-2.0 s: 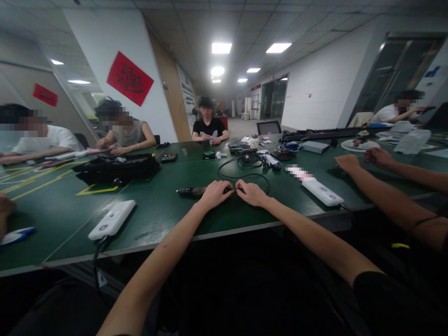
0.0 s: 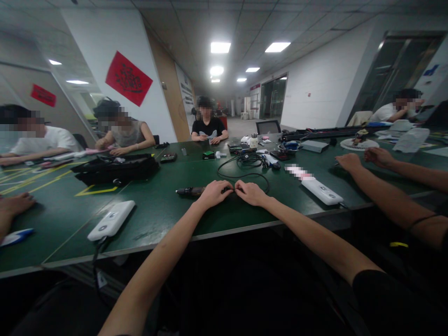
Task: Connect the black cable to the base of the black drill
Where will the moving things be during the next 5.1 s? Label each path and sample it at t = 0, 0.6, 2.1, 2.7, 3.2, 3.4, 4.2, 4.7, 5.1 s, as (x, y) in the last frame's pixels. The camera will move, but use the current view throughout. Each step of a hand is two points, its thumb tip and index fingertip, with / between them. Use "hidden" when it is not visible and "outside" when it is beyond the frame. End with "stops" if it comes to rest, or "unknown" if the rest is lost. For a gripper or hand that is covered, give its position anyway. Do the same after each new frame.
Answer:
black electric drill: (200, 192) (200, 192) (199, 191) (161, 187) (162, 190) (162, 191) (188, 188) (191, 188) (198, 191)
black power cable: (234, 176) (234, 177) (234, 177) (216, 165) (216, 169) (221, 167) (231, 174) (232, 176) (233, 172)
left hand: (233, 191)/(233, 190) (233, 191)/(233, 189) (233, 191)/(233, 191) (190, 174)/(190, 172) (204, 182)/(201, 177) (217, 187)/(216, 181) (218, 184)/(217, 185) (223, 188)/(220, 188) (231, 186)/(229, 186)

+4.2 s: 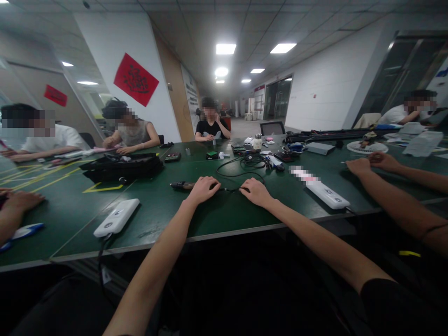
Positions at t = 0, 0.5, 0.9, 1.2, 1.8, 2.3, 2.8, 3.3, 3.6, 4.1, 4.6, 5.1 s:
black electric drill: (192, 188) (195, 188) (201, 192) (201, 192) (197, 198) (198, 199) (203, 184) stops
black power cable: (234, 175) (235, 177) (236, 173) (234, 171) (233, 172) (234, 171) (229, 168) (227, 166) stops
left hand: (221, 185)/(220, 186) (226, 189)/(224, 189) (234, 187)/(232, 186) (232, 186)/(232, 183) (229, 185)/(232, 181) (228, 187)/(232, 181) (229, 174)/(231, 170) stops
right hand: (239, 190)/(240, 190) (236, 194)/(233, 195) (237, 187)/(234, 188) (236, 184)/(234, 182) (237, 183)/(235, 185) (238, 180)/(235, 181) (235, 170)/(234, 172) stops

